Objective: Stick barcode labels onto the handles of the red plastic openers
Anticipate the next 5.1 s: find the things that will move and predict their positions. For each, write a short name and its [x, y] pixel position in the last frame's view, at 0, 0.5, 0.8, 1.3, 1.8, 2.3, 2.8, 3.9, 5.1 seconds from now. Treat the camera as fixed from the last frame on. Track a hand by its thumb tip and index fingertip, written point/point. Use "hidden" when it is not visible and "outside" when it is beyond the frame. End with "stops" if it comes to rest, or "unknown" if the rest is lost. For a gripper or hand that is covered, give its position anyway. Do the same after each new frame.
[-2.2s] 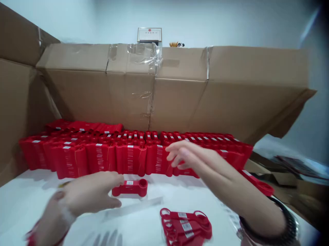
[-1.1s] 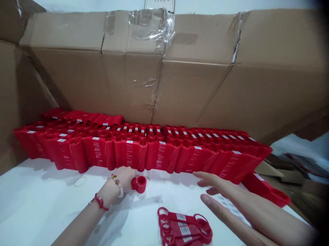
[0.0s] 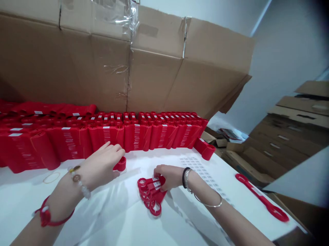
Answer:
left hand: [117, 170]/[120, 161] [144, 185]/[140, 179] [145, 192]/[140, 183] [140, 190]/[139, 183] [141, 189]/[139, 183] [144, 194]/[140, 175] [143, 190]/[141, 176] [142, 197]/[140, 180] [141, 190]/[140, 183]
right hand: [163, 193]/[156, 179] [157, 192]/[154, 182] [156, 185]/[154, 180] [157, 185]/[154, 182] [156, 184]/[155, 184] [157, 180]/[156, 179] [159, 187]/[155, 183] [157, 175]/[154, 176] [162, 189]/[157, 186]

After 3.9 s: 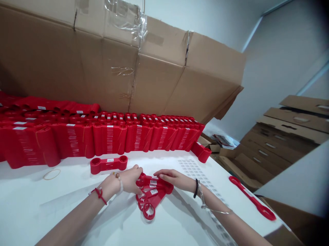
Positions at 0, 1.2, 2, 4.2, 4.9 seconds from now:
small bunch of labelled red openers: [153, 183] [153, 183] [155, 186] [161, 171] [163, 173]
unlabelled red opener: [154, 196] [154, 196] [154, 196] [154, 196] [160, 203]
unlabelled red opener: [157, 200] [157, 200] [157, 200] [157, 200] [162, 211]
left hand: [143, 196]/[140, 179] [141, 189]/[140, 182] [145, 197]/[141, 193] [140, 192]/[140, 186] [153, 229]/[147, 203]
right hand: [158, 175]/[154, 177] [162, 188]/[157, 186] [162, 188]/[157, 186] [171, 185]/[164, 177] [175, 208]/[168, 201]

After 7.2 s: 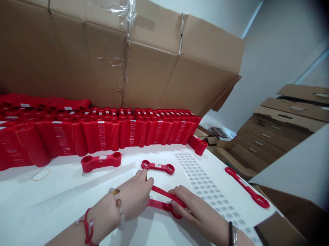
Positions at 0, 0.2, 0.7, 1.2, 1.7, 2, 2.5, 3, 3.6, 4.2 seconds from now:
unlabelled red opener: [163, 193] [161, 196] [160, 202] [161, 206] [162, 213] [162, 213] [162, 214] [161, 212] [161, 216] [157, 213]
unlabelled red opener: [159, 205] [160, 205] [160, 204] [159, 207] [159, 214] [159, 215] [159, 215] [159, 214] [158, 217] [160, 213]
labelled red opener: [246, 186] [246, 186] [246, 186] [246, 186] [246, 186] [248, 188] [243, 185] [244, 186] [240, 189] [167, 166]
left hand: [141, 193]/[146, 195] [148, 196]/[146, 198] [143, 205]/[145, 200] [141, 208]/[144, 204] [140, 213]/[145, 208] [137, 213]/[143, 210] [139, 214]/[143, 210] [140, 218]/[144, 209] [137, 218]/[144, 210] [143, 232]/[144, 205]
right hand: [172, 199]/[169, 201] [170, 201]/[172, 204] [175, 211]/[169, 202] [176, 217]/[173, 208] [192, 209]/[187, 194] [249, 192]/[252, 190] [246, 191]/[250, 193] [244, 190]/[247, 195] [245, 195]/[244, 196] [171, 167]/[168, 164]

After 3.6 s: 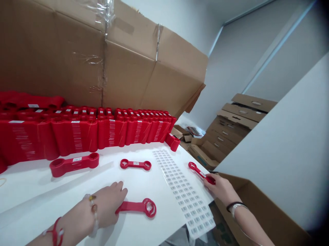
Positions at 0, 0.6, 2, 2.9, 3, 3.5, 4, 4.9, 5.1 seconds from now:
thick stack of red openers: [76, 165] [76, 165] [81, 159] [93, 158] [92, 160] [89, 158] [87, 161] [92, 156] [92, 156]
small bunch of labelled red openers: [136, 164] [136, 164] [131, 160] [135, 152] [136, 151] [90, 146] [89, 153] hidden hidden
unlabelled red opener: [134, 206] [128, 203] [118, 196] [118, 196] [118, 196] [118, 196] [118, 196] [132, 196] [133, 197]
unlabelled red opener: [134, 208] [135, 204] hidden hidden [130, 201] [130, 201] [130, 201] [132, 201] [132, 203]
labelled red opener: [202, 174] [144, 161] [132, 158] [136, 149] [137, 149] [90, 142] [90, 148] hidden hidden
left hand: [112, 212]/[121, 204] [118, 223]/[121, 199] [81, 161]/[86, 150] [88, 166]/[92, 156] [81, 165]/[85, 156] [60, 160]/[64, 143] [78, 161]/[75, 156] [113, 221]/[119, 197] [117, 214]/[120, 201]
right hand: [205, 179]/[204, 179] [148, 161]/[146, 159] [134, 165]/[134, 162] [132, 156]/[135, 156] [132, 153]/[135, 154] [94, 153]/[97, 149] [95, 157]/[93, 153] [121, 148]/[119, 133] [126, 146]/[125, 135]

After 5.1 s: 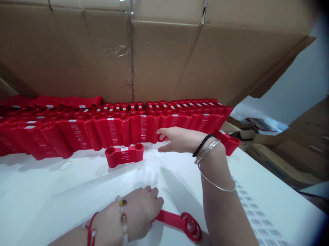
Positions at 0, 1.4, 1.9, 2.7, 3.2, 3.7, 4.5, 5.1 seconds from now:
unlabelled red opener: [170, 218] [155, 200] stops
barcode label sheet: [105, 193] [112, 187] [111, 172] [107, 99] [111, 118] [108, 120] [120, 122] [140, 146]
left hand: [152, 226]/[155, 211] [113, 178]/[122, 174] unknown
right hand: [159, 149]/[157, 135] [156, 165]/[150, 151] [148, 137]/[134, 126] [142, 103]/[148, 89] [134, 109]/[140, 108] [128, 131]/[122, 115] [138, 111]/[135, 107] [135, 119]/[136, 117]

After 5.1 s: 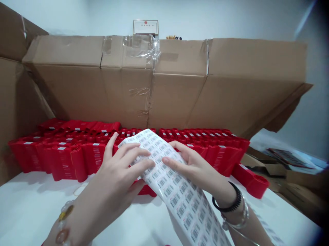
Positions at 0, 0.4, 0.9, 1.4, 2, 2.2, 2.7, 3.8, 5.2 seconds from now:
barcode label sheet: [172, 184] [170, 175] [155, 156] [168, 142] [170, 137] [163, 144] [170, 139] [189, 127] [236, 111]
left hand: [144, 172]/[154, 166] [145, 156]/[136, 163] [157, 158]/[152, 157] [157, 157]/[165, 159] [157, 155]/[156, 159] [156, 155]/[153, 155] [165, 168]/[169, 154] [176, 190]/[176, 186] [194, 238]/[195, 231]
right hand: [163, 156]/[159, 151] [180, 140]/[171, 149] [159, 154]/[152, 141] [168, 143]/[165, 134] [168, 145]/[165, 133] [165, 150]/[161, 135] [171, 146]/[168, 134] [187, 139]/[184, 127] [200, 139]/[201, 131]

